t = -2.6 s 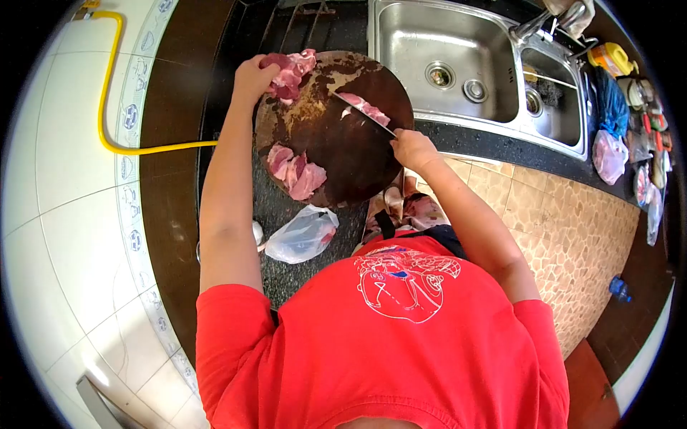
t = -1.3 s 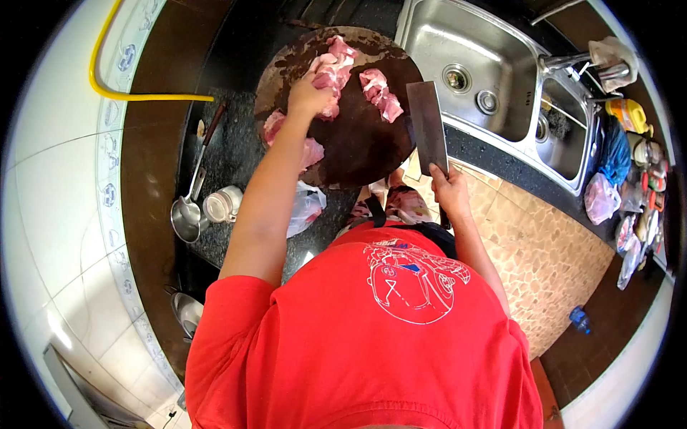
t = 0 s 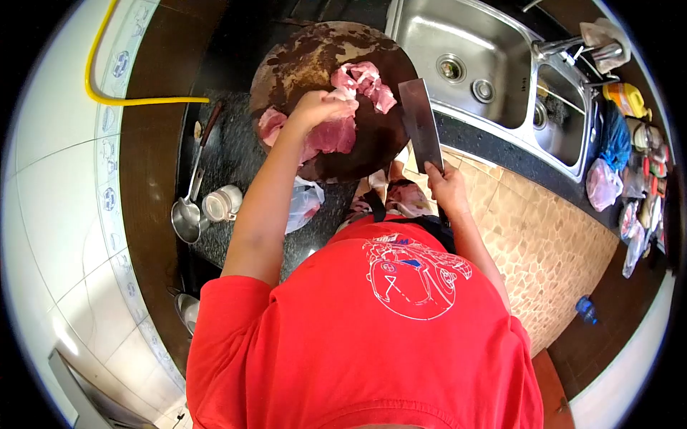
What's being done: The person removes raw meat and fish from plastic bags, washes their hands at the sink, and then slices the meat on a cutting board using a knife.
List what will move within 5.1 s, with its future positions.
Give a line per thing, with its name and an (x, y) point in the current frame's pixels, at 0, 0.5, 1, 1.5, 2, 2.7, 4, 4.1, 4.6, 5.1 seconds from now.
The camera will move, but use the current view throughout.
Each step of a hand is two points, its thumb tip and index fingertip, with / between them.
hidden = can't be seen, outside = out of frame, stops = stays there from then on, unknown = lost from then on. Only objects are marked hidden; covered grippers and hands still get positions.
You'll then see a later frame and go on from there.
steel cleaver: (421, 127) (421, 125) (414, 122) (400, 119) (388, 113) (348, 104) (360, 88) (366, 84) (356, 98) (369, 93)
large slab of raw meat: (335, 120) (322, 115) (321, 112) (303, 111) (307, 124) (313, 128) (317, 127) (316, 127) (326, 125) (327, 124)
left hand: (341, 104)/(339, 104) (306, 90)/(299, 89) (323, 95)/(303, 85) (312, 112)/(314, 102) (311, 120)/(306, 118) (346, 164)/(342, 148) (321, 95)/(312, 90) (319, 95)/(309, 91) (334, 111)/(334, 96) (326, 111)/(327, 100)
right hand: (428, 166)/(426, 171) (429, 165)/(428, 169) (423, 163)/(424, 165) (412, 161)/(412, 163) (403, 154)/(407, 156) (378, 126)/(381, 118) (380, 121)/(387, 120) (386, 119)/(395, 119) (385, 126)/(389, 119) (395, 126)/(401, 124)

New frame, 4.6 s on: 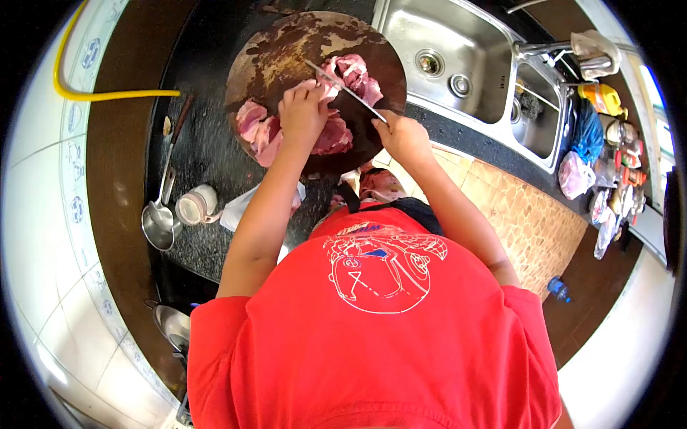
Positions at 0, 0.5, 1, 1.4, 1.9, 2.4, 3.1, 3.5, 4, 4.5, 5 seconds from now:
steel cleaver: (347, 91) (358, 86) (366, 76) (329, 84) (297, 68) (316, 71) (328, 80) (414, 139) (431, 149) (432, 147) (430, 133)
strip of raw meat: (367, 86) (367, 86) (367, 86) (367, 86) (367, 86) (367, 86) (367, 86) (367, 86) (390, 94) (369, 76) (295, 50)
small fatty chunk of raw meat: hidden hidden hidden hidden (340, 69) (340, 69) (340, 69) (350, 66) (357, 67) stops
left hand: (320, 104)/(321, 89) (312, 104)/(313, 92) (295, 101)/(290, 97) (322, 100)/(321, 91) (326, 98)/(324, 86) (324, 97)/(320, 86) (322, 104)/(316, 95) (343, 74)/(330, 58) (380, 103)/(378, 86) (347, 72)/(342, 66) (296, 45)/(290, 43)
right hand: (376, 121)/(379, 114) (384, 121)/(390, 119) (388, 116)/(392, 112) (362, 108)/(366, 105) (337, 94)/(343, 90) (351, 98)/(356, 92) (365, 117)/(367, 115) (434, 174)/(436, 174) (441, 183)/(443, 183) (439, 182)/(442, 184) (438, 171)/(440, 171)

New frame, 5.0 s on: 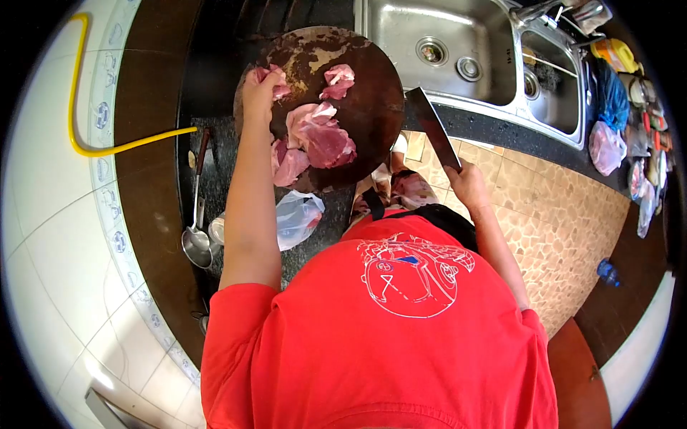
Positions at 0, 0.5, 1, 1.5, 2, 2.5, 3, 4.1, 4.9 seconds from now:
strip of raw meat: (269, 82) (266, 81) (272, 75) (263, 79) (264, 105) stops
small fatty chunk of raw meat: (338, 80) (338, 80) (338, 80) (338, 80) (338, 80) (342, 72) (295, 70) hidden (296, 58)
left hand: (279, 71)/(274, 70) (259, 73)/(254, 69) (281, 74)/(275, 70) (259, 70)/(260, 65) (263, 87)/(247, 83) (345, 78)/(344, 68) (274, 57)/(270, 54) (312, 76)/(311, 60) (316, 122)/(302, 104)

